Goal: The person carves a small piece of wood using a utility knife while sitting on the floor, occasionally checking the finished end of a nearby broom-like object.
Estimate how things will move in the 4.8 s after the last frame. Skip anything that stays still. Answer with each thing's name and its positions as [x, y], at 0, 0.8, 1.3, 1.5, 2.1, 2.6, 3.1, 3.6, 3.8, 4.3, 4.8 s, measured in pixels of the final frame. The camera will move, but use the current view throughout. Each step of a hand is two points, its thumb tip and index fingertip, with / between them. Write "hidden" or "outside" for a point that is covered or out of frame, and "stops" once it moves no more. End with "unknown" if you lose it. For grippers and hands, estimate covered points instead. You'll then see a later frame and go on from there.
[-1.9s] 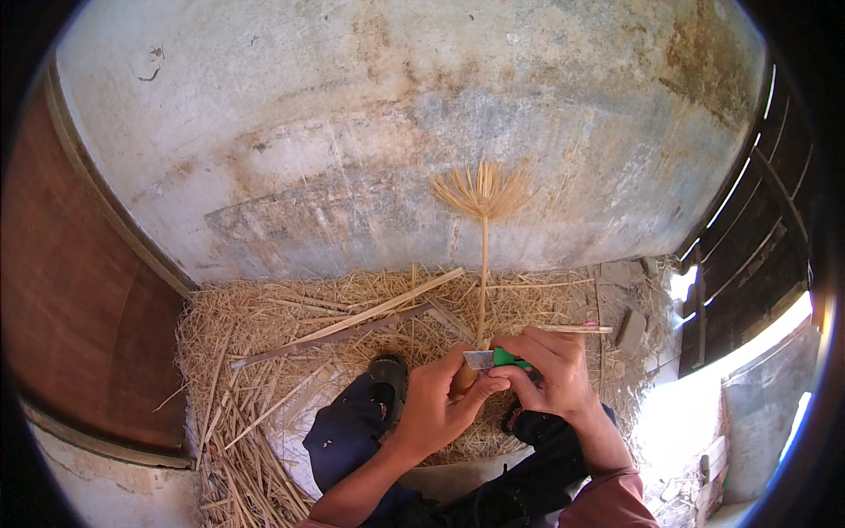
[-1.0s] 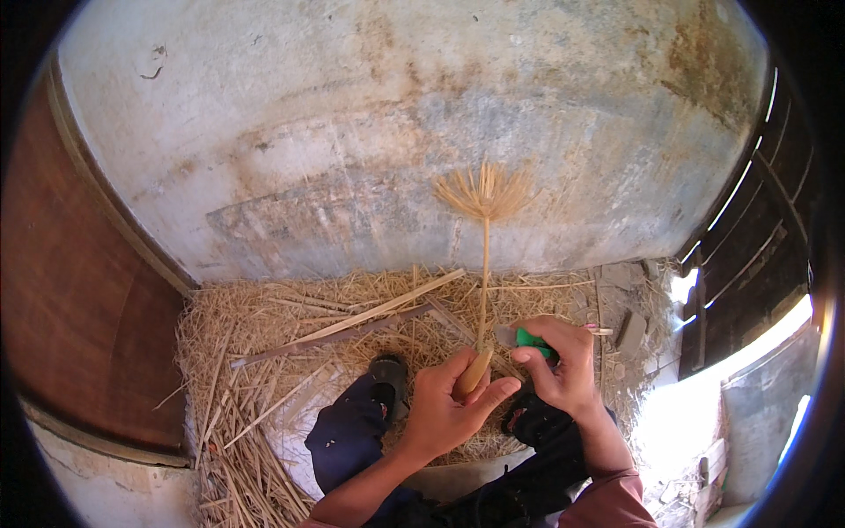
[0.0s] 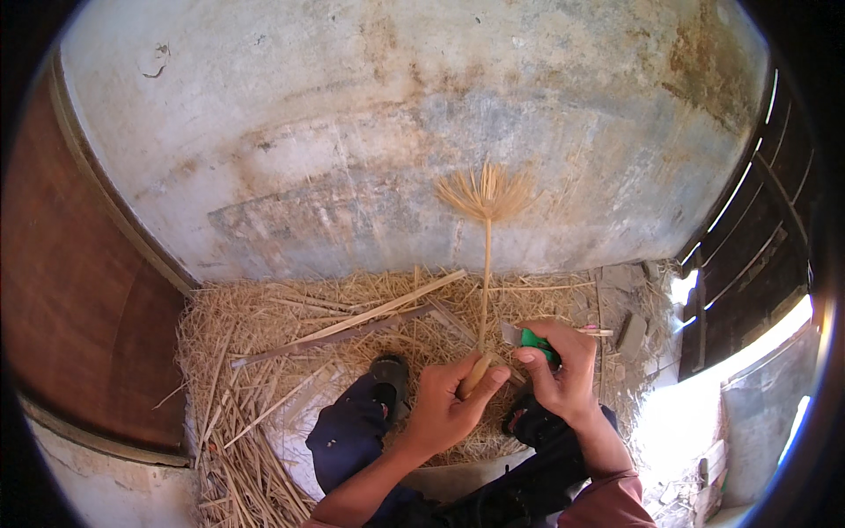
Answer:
green utility knife: [531, 341] [503, 369] [504, 363] [501, 363] [511, 351] [506, 361] [506, 365] [513, 356] [529, 338] [505, 378] [502, 370]
left hand: [507, 371]/[479, 389] [511, 390]/[492, 387] [511, 384]/[477, 367] [512, 387]/[478, 366] [512, 381]/[486, 369] [516, 387]/[478, 370] [516, 389]/[480, 375] [517, 381]/[493, 392] [498, 388]/[479, 409] [507, 414]/[477, 395] [510, 397]/[484, 390]
right hand: [508, 352]/[517, 329] [493, 380]/[503, 352] [496, 372]/[500, 348] [493, 374]/[496, 351] [500, 359]/[508, 336] [494, 374]/[502, 348] [494, 381]/[503, 352] [502, 366]/[510, 339] [510, 353]/[517, 330] [493, 392]/[505, 364] [495, 384]/[506, 357]

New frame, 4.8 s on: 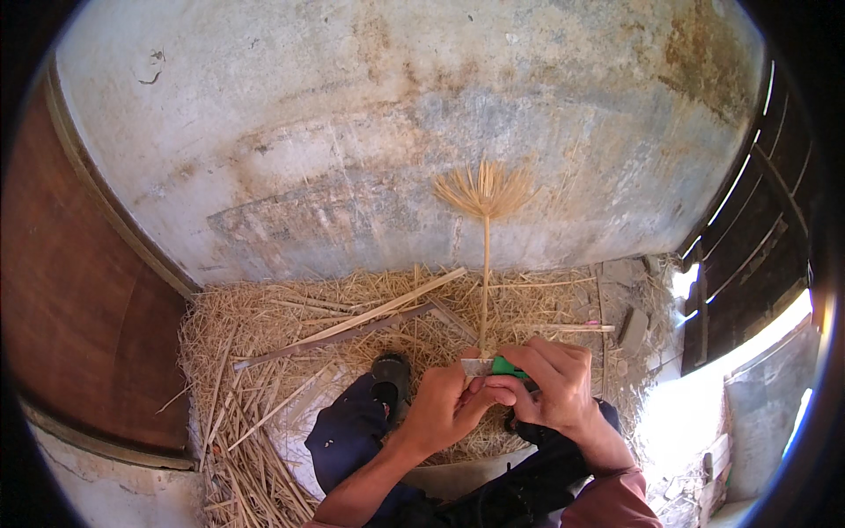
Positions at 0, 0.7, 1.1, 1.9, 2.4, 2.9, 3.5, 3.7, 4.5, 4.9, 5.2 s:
green utility knife: [500, 367] [536, 328] [525, 355] [505, 353] [502, 356] [512, 346] [499, 367] stops
small piece of wood: [470, 379] [466, 359] [483, 370] [461, 370] [462, 374] [472, 371] stops
left hand: [509, 394]/[483, 387] [479, 355]/[485, 376] [492, 363]/[502, 371] [478, 364]/[485, 357] [499, 373]/[477, 364] [509, 366]/[487, 367] [505, 389]/[481, 380] [512, 391]/[483, 388] [514, 397]/[475, 378] [510, 392]/[479, 379] [504, 386]/[486, 374]
right hand: [493, 381]/[504, 354] [517, 336]/[509, 320] [496, 361]/[495, 349] [498, 368]/[507, 341] [499, 371]/[505, 342] [503, 359]/[514, 334] [495, 379]/[500, 352] stops

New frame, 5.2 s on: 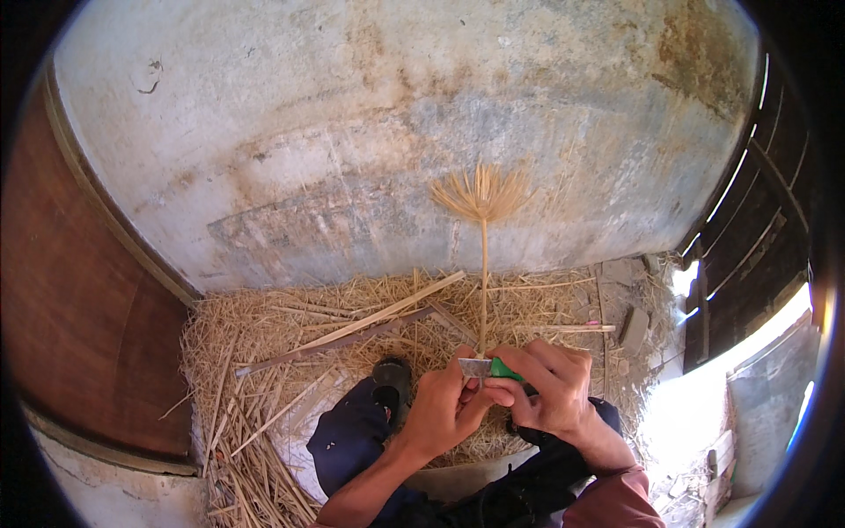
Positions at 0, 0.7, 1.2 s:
left hand: [502, 387]/[484, 376] [503, 382]/[481, 358] [481, 373]/[479, 355]

